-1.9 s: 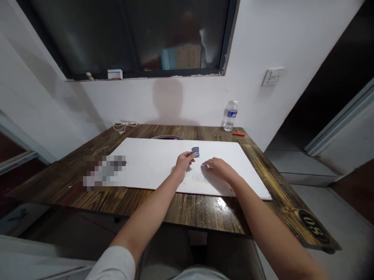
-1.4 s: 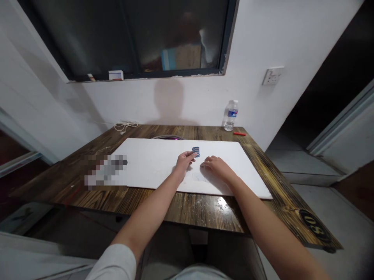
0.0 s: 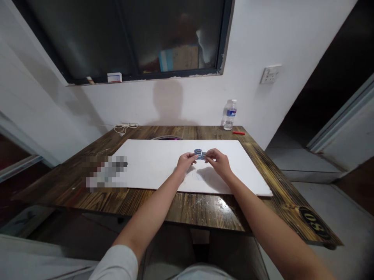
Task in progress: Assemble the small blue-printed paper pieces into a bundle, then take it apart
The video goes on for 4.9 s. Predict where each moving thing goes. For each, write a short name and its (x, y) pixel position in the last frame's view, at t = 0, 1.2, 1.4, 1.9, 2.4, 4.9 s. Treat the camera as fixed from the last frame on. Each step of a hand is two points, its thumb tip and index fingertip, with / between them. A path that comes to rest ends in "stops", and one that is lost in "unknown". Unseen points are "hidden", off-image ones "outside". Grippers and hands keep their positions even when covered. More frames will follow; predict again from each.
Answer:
small blue-printed paper piece: hidden (204, 176) (205, 175) (207, 175) (205, 154) hidden
right hand: (204, 156)/(207, 156) (206, 182)/(203, 173) (207, 181)/(204, 175) (207, 178)/(207, 174) (208, 155)/(202, 155) unknown

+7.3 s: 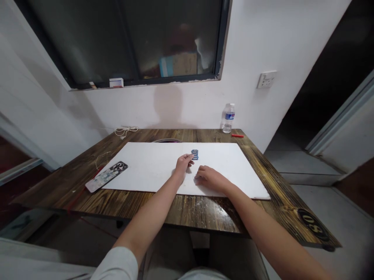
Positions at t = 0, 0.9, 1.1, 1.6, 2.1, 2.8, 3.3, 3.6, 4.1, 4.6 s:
bundle of blue-printed paper pieces: (195, 155) (195, 155) (196, 155) (197, 156) (200, 159) (200, 158) stops
small blue-printed paper piece: (198, 179) (199, 169) (201, 166) (204, 160) (203, 160) hidden hidden hidden hidden hidden
small blue-printed paper piece: hidden hidden hidden hidden hidden hidden (199, 178) (200, 178) (202, 172) (204, 160)
left hand: (195, 155)/(193, 157) (196, 156)/(193, 158) (196, 156)/(194, 158) (197, 156)/(195, 159) (201, 159)/(199, 163) (201, 159)/(198, 162) (196, 156)/(193, 159) stops
right hand: (197, 181)/(196, 180) (198, 170)/(198, 170) (199, 167)/(200, 165) (205, 161)/(205, 158) (206, 162)/(201, 163) (207, 163)/(198, 160) (200, 183)/(197, 175) (201, 182)/(197, 177) (199, 176)/(197, 174) (204, 161)/(204, 157)

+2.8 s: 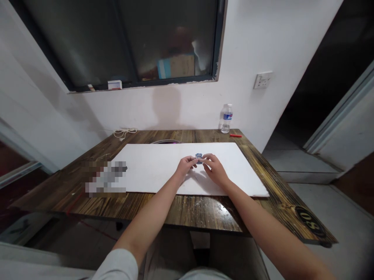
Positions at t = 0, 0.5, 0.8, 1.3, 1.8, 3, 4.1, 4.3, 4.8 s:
bundle of blue-printed paper pieces: (199, 158) (194, 156) (195, 156) (194, 156) (196, 157) (182, 151) (180, 149) (186, 151) (201, 159)
small blue-printed paper piece: hidden (198, 179) (199, 178) (201, 172) (203, 161) hidden hidden hidden hidden
small blue-printed paper piece: hidden hidden hidden hidden hidden hidden (192, 181) (193, 165) (201, 162)
left hand: (199, 159)/(197, 162) (195, 156)/(192, 159) (195, 157)/(193, 160) (195, 157)/(193, 159) (197, 158)/(195, 161) (183, 151)/(182, 155) (179, 150)/(179, 153) (185, 152)/(185, 155) (201, 162)/(198, 163)
right hand: (205, 163)/(197, 160) (199, 183)/(196, 175) (200, 182)/(197, 177) (199, 176)/(196, 175) (203, 162)/(203, 157) (194, 179)/(188, 172) (188, 182)/(187, 183) (196, 166)/(195, 168) (202, 161)/(203, 165)

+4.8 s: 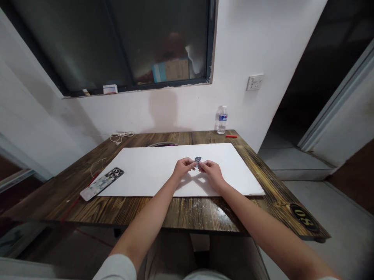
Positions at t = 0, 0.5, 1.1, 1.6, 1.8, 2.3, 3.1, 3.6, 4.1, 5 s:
bundle of blue-printed paper pieces: (198, 161) (202, 159) (203, 159) (202, 161) (202, 161) (201, 161) (200, 162) (198, 164) (198, 169) (199, 163)
small blue-printed paper piece: hidden hidden hidden hidden hidden (187, 165) (196, 165) hidden hidden hidden
left hand: (198, 164)/(195, 165) (188, 157)/(188, 154) (184, 166)/(185, 169) (185, 167)/(187, 168) (186, 167)/(187, 169) (184, 167)/(189, 165) (197, 164)/(195, 156) (199, 165)/(196, 165) (196, 169)/(198, 170) (199, 164)/(197, 163)
right hand: (199, 162)/(200, 167) (201, 160)/(204, 162) (202, 160)/(205, 162) (200, 161)/(204, 163) (200, 162)/(203, 163) (200, 162)/(203, 164) (200, 163)/(201, 163) (198, 168)/(199, 167) (200, 171)/(200, 173) (199, 163)/(201, 167)

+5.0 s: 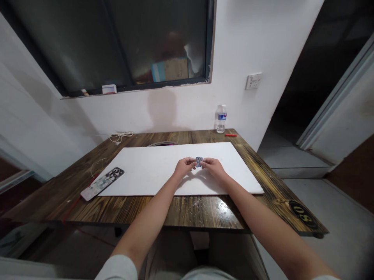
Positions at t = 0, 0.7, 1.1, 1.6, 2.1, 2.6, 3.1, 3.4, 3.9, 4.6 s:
left hand: (199, 163)/(197, 162) (200, 165)/(201, 162) (200, 163)/(200, 163) (200, 161)/(198, 162) (199, 160)/(198, 161) (199, 163)/(197, 163) (201, 164)/(198, 162) (198, 162)/(196, 161) (196, 166)/(196, 164) (201, 170)/(198, 170)

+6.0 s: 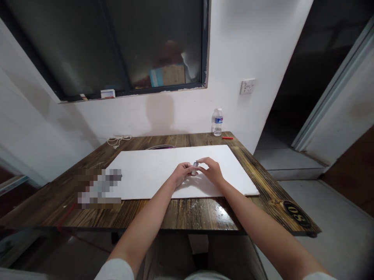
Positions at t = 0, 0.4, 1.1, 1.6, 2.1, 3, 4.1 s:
right hand: (196, 166)/(196, 163) (196, 168)/(195, 167) (192, 172)/(194, 168) (193, 171)/(189, 163) (193, 170)/(188, 163) (193, 172)/(194, 170) (195, 167)/(194, 166)

